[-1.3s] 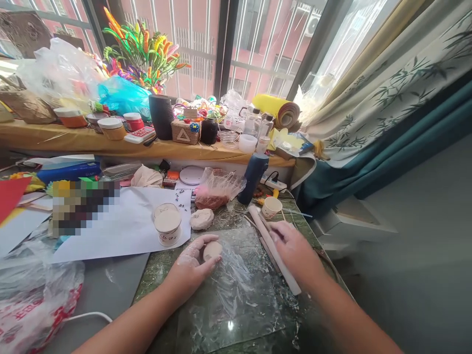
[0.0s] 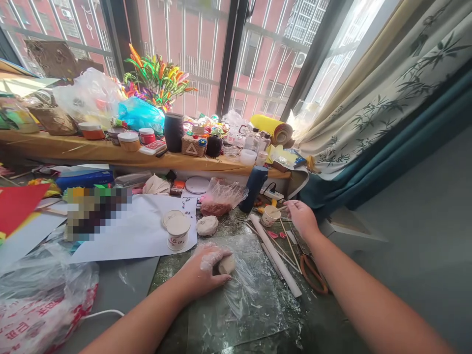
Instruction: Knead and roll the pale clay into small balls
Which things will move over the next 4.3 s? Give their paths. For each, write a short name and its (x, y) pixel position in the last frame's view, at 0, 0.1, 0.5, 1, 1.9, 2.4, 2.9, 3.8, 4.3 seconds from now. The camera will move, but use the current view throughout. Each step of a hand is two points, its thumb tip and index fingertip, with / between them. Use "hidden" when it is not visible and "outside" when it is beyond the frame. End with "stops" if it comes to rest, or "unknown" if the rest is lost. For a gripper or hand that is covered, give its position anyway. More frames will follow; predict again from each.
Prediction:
thin clay sculpting stick: (291, 206) (296, 205) (251, 247) (239, 252) (244, 243) (284, 205) (284, 219) (243, 255) (285, 202)
left hand: (228, 280)/(232, 256) (227, 282)/(232, 258) (230, 280)/(233, 253) (231, 282)/(235, 257) (229, 281)/(233, 254) (231, 271)/(232, 246) (230, 287)/(234, 261) stops
right hand: (288, 201)/(285, 206) (303, 199)/(295, 205) (255, 242)/(249, 250) (239, 248)/(236, 258) (239, 246)/(238, 244) (281, 203)/(281, 204) (290, 213)/(285, 215) (243, 260)/(232, 249) (284, 199)/(284, 199)

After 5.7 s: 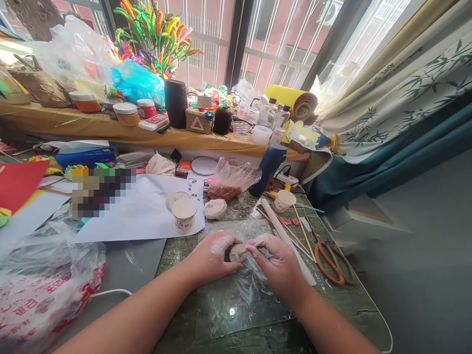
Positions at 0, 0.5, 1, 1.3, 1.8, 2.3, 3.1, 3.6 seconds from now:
small pale clay ball: (237, 253) (237, 253) (237, 239) (239, 248) (241, 248) (244, 249) (244, 257) (245, 256)
thin clay sculpting stick: (254, 248) (283, 235) (273, 242) stops
left hand: (239, 269)/(243, 247) (238, 267)/(243, 244) (239, 252)/(238, 227) (243, 263)/(242, 236) (248, 258)/(246, 249) (244, 257)/(250, 241) (248, 265)/(252, 261) (246, 254)/(248, 249)
right hand: (249, 249)/(246, 253) (278, 239)/(270, 229) (276, 256)/(262, 245) (249, 234)/(229, 243) (250, 235)/(230, 238) (252, 231)/(235, 239) (240, 236)/(237, 238) (243, 236)/(241, 244)

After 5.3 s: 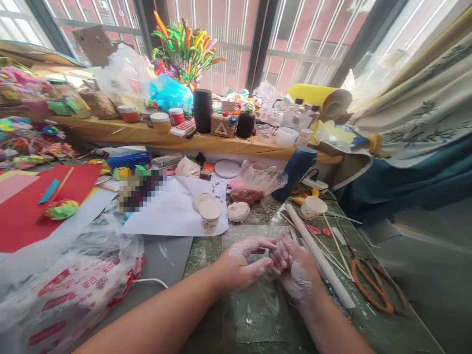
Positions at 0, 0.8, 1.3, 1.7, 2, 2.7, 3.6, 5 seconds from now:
small pale clay ball: (276, 262) (247, 239) (269, 256) (288, 270) (252, 241) (264, 270) (241, 238) hidden
left hand: (274, 266)/(281, 254) (253, 225)/(249, 247) (287, 309)/(302, 278) (225, 215)/(254, 223) (240, 220)/(256, 230) (279, 285)/(282, 259) (245, 216)/(248, 234) (249, 223)/(254, 233)
right hand: (278, 234)/(283, 260) (276, 248)/(255, 255) (280, 241)/(269, 245) (291, 233)/(295, 262) (268, 253)/(275, 233) (270, 249)/(263, 250) (286, 240)/(280, 230) (257, 258)/(248, 251)

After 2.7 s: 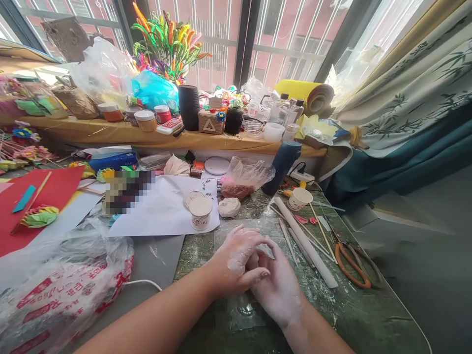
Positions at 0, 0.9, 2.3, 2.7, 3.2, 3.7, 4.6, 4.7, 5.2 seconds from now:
small pale clay ball: (254, 261) (232, 233) hidden hidden (264, 247) (258, 257) (268, 256) (263, 258) (256, 287)
left hand: (268, 274)/(271, 249) (235, 211)/(239, 228) (239, 217)/(245, 227) (242, 222)/(249, 232) (250, 234)/(256, 232) (246, 240)/(259, 230) (245, 237)/(257, 226) stops
right hand: (260, 240)/(254, 242) (275, 231)/(269, 222) (249, 251)/(240, 245) (258, 261)/(248, 252) (263, 255)/(255, 241) (259, 264)/(252, 255) (262, 262)/(258, 258) (261, 264)/(256, 261) (261, 283)/(256, 277)

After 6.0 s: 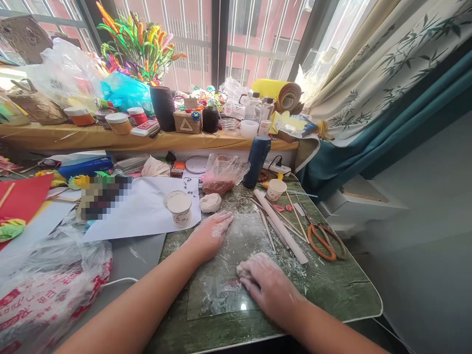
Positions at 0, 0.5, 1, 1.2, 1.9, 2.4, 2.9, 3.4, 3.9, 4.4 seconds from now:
small pale clay ball: (243, 270) (257, 256) (248, 247) (242, 229) (216, 242) (226, 217) (212, 241) (238, 222) (221, 248) (214, 252)
left hand: (224, 231)/(236, 220) (224, 232)/(236, 220) (202, 284)/(212, 225) (203, 284)/(211, 226) (207, 282)/(207, 222) (206, 284)/(207, 222) stops
right hand: (244, 276)/(240, 271) (260, 259)/(255, 258) (249, 251)/(244, 241) (242, 231)/(238, 224) (218, 239)/(216, 238) (223, 223)/(219, 228) (212, 239)/(212, 240) (237, 232)/(233, 232) (225, 247)/(221, 247) (217, 255)/(212, 252)

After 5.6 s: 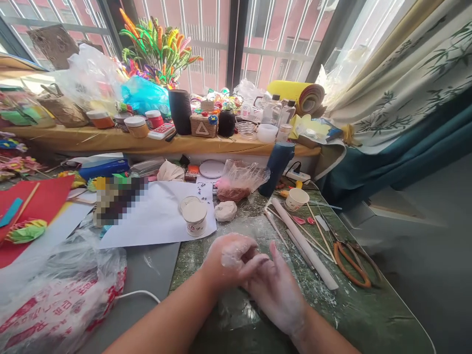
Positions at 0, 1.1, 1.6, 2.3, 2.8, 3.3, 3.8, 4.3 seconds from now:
small pale clay ball: hidden (270, 261) (264, 259) (256, 256) (280, 267) (249, 249) (227, 226) (271, 262)
left hand: (264, 254)/(259, 253) (251, 242)/(259, 236) (248, 227)/(240, 246) (254, 241)/(263, 233) (243, 232)/(254, 234) (255, 242)/(258, 245) (232, 213)/(230, 229) (243, 232)/(252, 228)
right hand: (270, 239)/(237, 247) (276, 226)/(277, 250) (260, 237)/(235, 241) (270, 233)/(257, 230) (273, 228)/(281, 253) (270, 229)/(246, 228) (263, 232)/(247, 235) (280, 230)/(280, 257)

